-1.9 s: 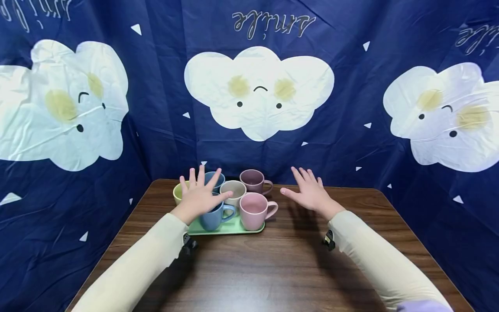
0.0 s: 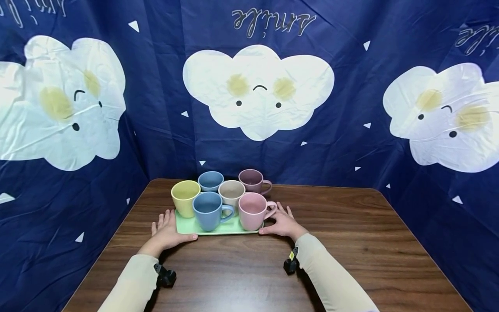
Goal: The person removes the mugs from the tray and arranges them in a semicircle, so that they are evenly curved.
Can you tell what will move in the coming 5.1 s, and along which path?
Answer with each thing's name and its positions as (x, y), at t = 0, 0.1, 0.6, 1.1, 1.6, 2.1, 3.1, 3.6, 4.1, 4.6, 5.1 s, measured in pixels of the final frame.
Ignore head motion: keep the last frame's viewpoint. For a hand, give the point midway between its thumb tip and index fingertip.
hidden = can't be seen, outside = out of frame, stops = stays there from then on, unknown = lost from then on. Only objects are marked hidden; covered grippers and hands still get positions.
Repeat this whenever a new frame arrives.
dark purple mug: (251, 180) (251, 180) (251, 180) (251, 180) (251, 180) (251, 180) (249, 181) (250, 181) (254, 181) (264, 184) (273, 187)
right hand: (253, 225) (253, 225) (251, 227) (263, 216) (273, 186) (263, 182) (255, 184) (255, 183) (259, 182) (271, 183) (281, 186)

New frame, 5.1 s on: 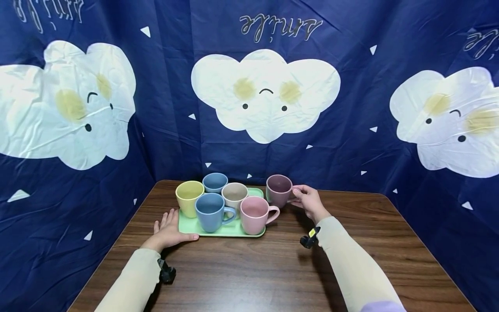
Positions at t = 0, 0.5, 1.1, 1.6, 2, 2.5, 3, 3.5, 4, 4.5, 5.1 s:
dark purple mug: (278, 190) (285, 196) (293, 204) (298, 210) stops
right hand: (286, 190) (294, 194) (301, 203) (307, 209) (308, 209) (313, 185) (296, 176) (271, 185) (261, 203) (263, 209) (263, 213)

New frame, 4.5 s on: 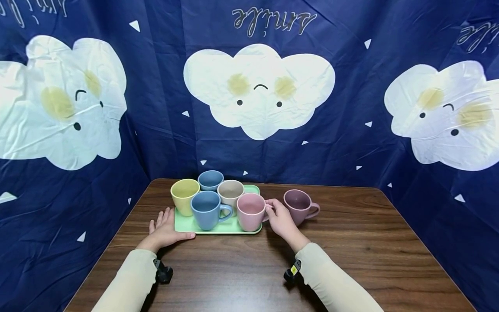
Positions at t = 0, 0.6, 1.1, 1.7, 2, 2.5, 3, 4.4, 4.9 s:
pink mug: (251, 212) (251, 212) (252, 205) (260, 192) (265, 187) (277, 178) (292, 173) (315, 174) (315, 178)
right hand: (259, 206) (260, 210) (261, 203) (270, 191) (275, 185) (288, 176) (302, 172) (326, 175) (325, 179)

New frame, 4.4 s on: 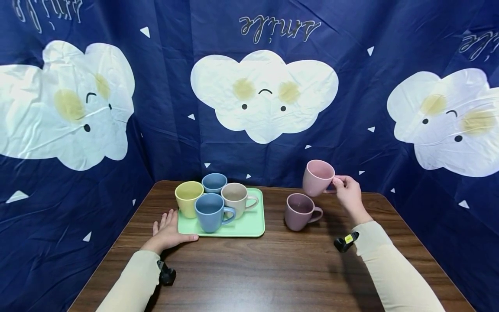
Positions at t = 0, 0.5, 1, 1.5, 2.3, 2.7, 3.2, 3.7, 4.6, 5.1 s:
pink mug: (318, 178) (318, 182) (317, 186) (314, 189) (310, 192) stops
right hand: (329, 179) (328, 183) (325, 188) (321, 193) (317, 196) (316, 197) (320, 188) (306, 173) (258, 177) (246, 190)

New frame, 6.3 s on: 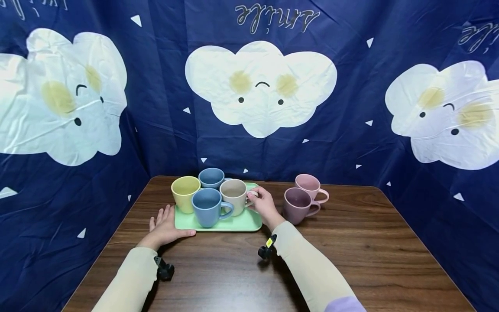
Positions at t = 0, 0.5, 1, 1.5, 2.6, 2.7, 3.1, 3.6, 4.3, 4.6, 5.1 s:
beige mug: (234, 195) (237, 193) (242, 185) (253, 177) (287, 165) (290, 164) (302, 163) (317, 162) (329, 163) (332, 165) (334, 170)
right hand: (241, 194) (245, 192) (251, 183) (263, 175) (298, 164) (301, 164) (314, 162) (329, 163) (341, 165) (345, 167) (346, 173)

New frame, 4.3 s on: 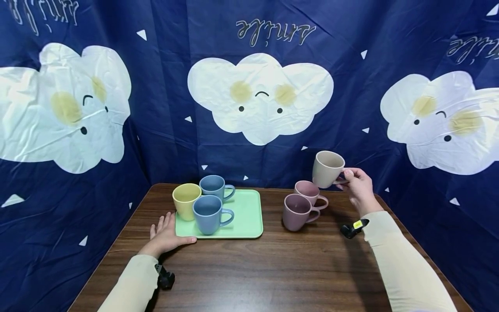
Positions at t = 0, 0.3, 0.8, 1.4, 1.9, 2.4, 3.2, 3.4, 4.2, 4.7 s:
beige mug: (327, 169) (331, 171) (333, 176) (332, 182) (330, 188) (330, 192) stops
right hand: (339, 170) (343, 173) (344, 178) (342, 185) (340, 192) (339, 197) (338, 200) (337, 200) (341, 197) (349, 181)

